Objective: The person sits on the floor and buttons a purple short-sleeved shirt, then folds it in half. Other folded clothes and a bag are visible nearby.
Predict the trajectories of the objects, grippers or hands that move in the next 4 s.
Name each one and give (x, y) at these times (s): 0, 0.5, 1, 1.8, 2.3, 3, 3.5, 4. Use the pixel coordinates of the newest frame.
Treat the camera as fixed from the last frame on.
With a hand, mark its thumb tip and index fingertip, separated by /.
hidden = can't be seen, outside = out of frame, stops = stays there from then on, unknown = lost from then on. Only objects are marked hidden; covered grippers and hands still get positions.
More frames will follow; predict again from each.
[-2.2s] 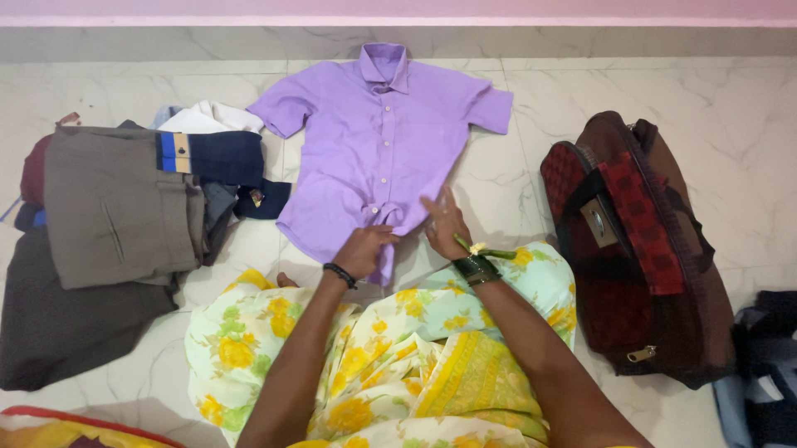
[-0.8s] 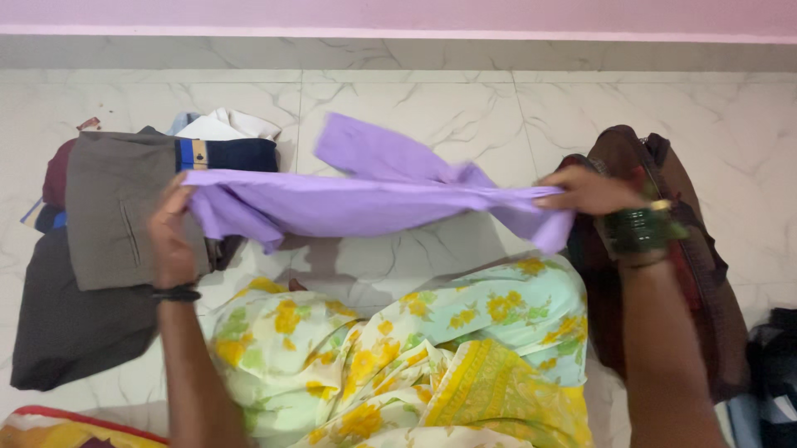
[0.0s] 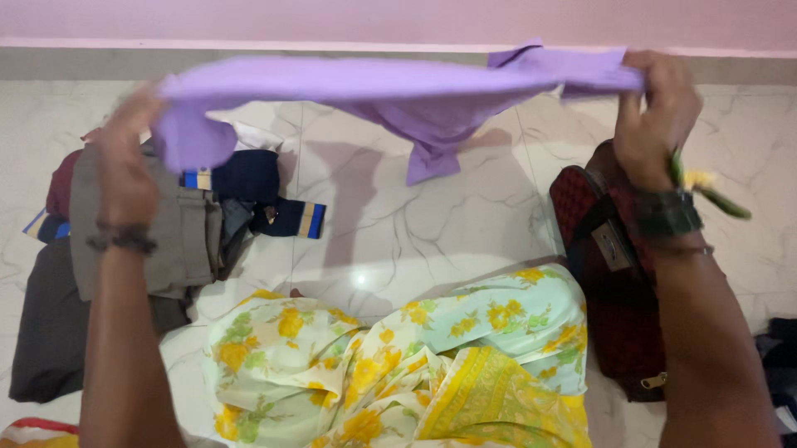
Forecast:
purple short-sleeved shirt: (392, 90) (372, 203) (379, 218) (369, 236) (369, 234) (379, 218) stops
left hand: (134, 129)/(170, 102) (265, 303)/(275, 287) (340, 241)/(366, 230) (352, 243)/(371, 235) (356, 239)/(378, 230) (356, 242)/(374, 233) (352, 240)/(368, 233) (345, 244)/(360, 233)
right hand: (628, 78)/(624, 72) (528, 262)/(527, 248) (477, 256)/(481, 237) (451, 195)/(456, 193) (456, 165)/(454, 162) (434, 189)/(439, 161) (495, 190)/(498, 172) (513, 237)/(535, 220)

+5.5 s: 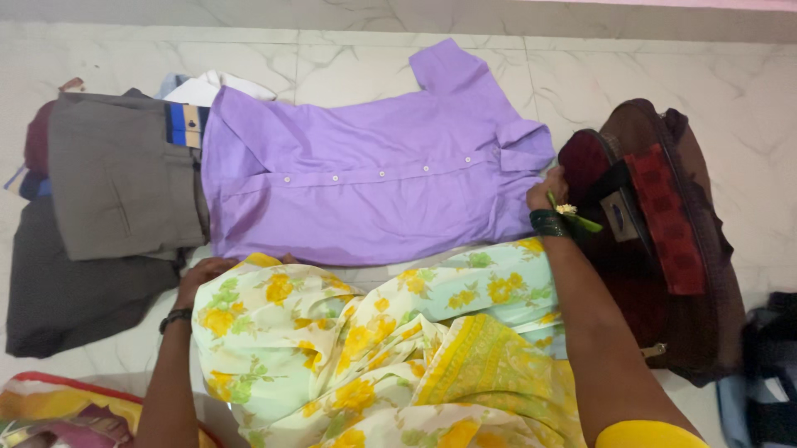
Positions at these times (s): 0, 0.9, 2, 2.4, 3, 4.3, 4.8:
purple short-sleeved shirt: (380, 177) (388, 164) (378, 164) (382, 160) stops
left hand: (228, 267)/(233, 259) (185, 225)/(216, 218) (234, 261)/(243, 255) (234, 141)/(247, 129) (242, 135)/(269, 118) (222, 183)/(241, 158) (207, 177)/(226, 156)
right hand: (533, 188)/(550, 175) (551, 157)/(549, 155) (527, 179)/(537, 181) (523, 181)/(530, 177) (522, 184)/(530, 189) (534, 179)/(536, 173) (529, 180)/(534, 176)

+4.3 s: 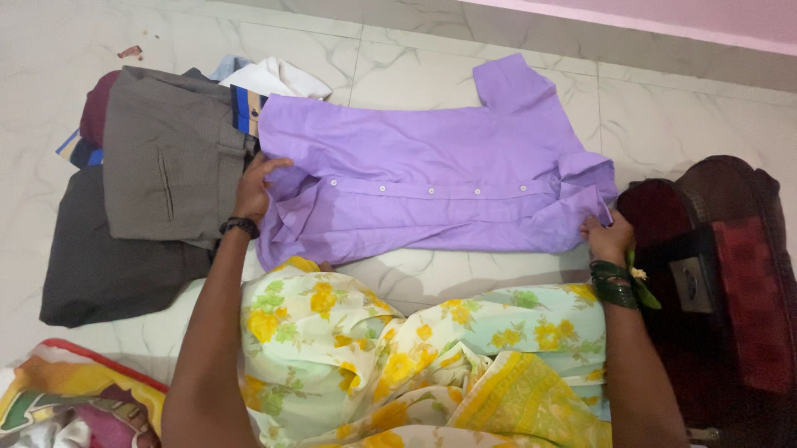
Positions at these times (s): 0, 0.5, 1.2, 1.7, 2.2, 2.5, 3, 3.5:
left hand: (266, 187)/(290, 163) (254, 180)/(277, 161) (294, 235)/(314, 233) (254, 194)/(275, 176) (265, 283)/(269, 260) (268, 283)/(269, 252) (250, 277)/(255, 246) (230, 268)/(263, 235)
right hand: (588, 217)/(591, 211) (583, 218)/(589, 215) (596, 209)/(597, 209) (601, 212)/(598, 211) (599, 208)/(595, 205) (600, 209)/(596, 205) (609, 206)/(604, 207) (608, 206)/(605, 203)

